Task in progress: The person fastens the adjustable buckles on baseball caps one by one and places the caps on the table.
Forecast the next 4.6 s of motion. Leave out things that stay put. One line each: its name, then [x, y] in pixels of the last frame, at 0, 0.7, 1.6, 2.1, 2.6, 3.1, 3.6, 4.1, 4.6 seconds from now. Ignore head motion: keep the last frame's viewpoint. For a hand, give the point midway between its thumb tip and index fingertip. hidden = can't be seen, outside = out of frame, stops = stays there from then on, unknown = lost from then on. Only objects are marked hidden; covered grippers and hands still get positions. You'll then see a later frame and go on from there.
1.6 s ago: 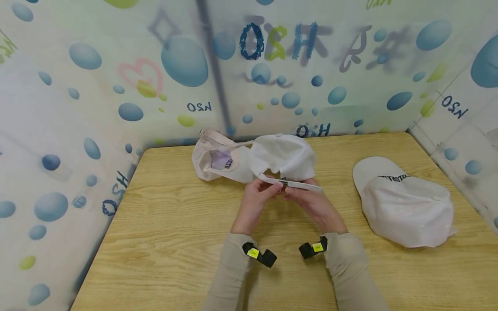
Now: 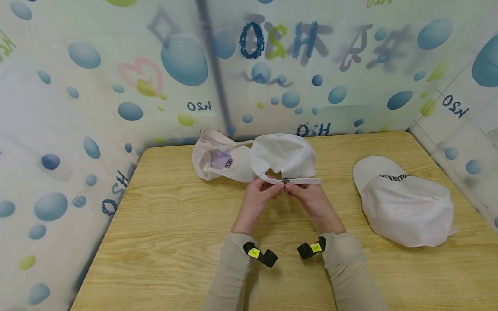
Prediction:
white baseball cap with small logo: [283, 156] [283, 156] [280, 161] [282, 168] [292, 178] [300, 182] [307, 181] [311, 184] [312, 186]
left hand: [278, 184] [277, 183] [252, 172] [247, 175] [262, 177] [268, 179] [274, 181] [282, 184] [283, 184]
right hand: [283, 183] [285, 179] [302, 166] [314, 165] [317, 166] [324, 170] [331, 165] [336, 166] [338, 168]

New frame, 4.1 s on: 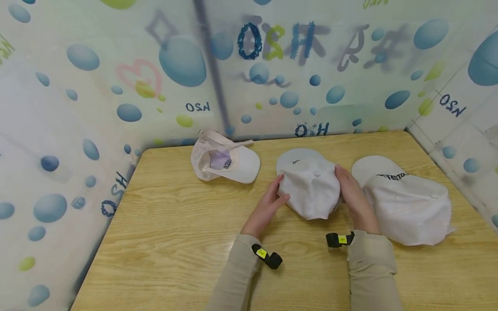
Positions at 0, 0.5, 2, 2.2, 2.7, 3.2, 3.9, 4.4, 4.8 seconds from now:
pale pink baseball cap: [224, 159] [224, 159] [222, 160] [222, 159] [220, 161] [233, 160] [239, 146] [240, 154] [238, 168]
left hand: [281, 184] [282, 184] [229, 179] [233, 178] [228, 186] [227, 191] [227, 190] [216, 180] [210, 179]
right hand: [334, 166] [337, 167] [287, 157] [274, 165] [258, 175] [261, 172] [269, 169] unknown

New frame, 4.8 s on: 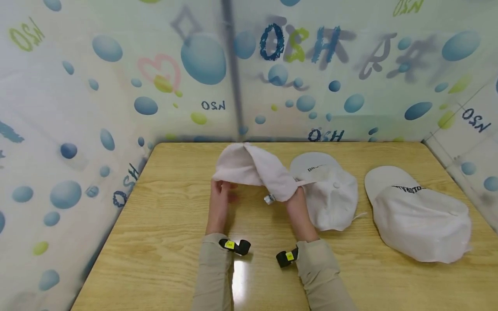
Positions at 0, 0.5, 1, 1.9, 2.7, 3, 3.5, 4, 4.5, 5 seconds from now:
pale pink baseball cap: [254, 168] [249, 173] [250, 178] [241, 180] [241, 178] [243, 171] [240, 170] [244, 169] stops
left hand: [223, 177] [221, 176] [231, 180] [217, 180] [211, 181] [210, 181] [207, 181] [242, 190] [267, 200] [272, 201]

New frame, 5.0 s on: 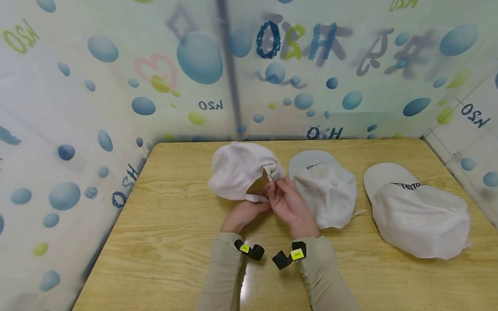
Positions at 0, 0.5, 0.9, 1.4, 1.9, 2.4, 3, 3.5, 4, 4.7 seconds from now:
pale pink baseball cap: [243, 169] [246, 168] [250, 163] [249, 159] stops
left hand: [270, 200] [261, 194] [255, 185] [251, 180] [252, 180] [250, 175] [250, 175] [247, 176] [251, 176] [254, 175]

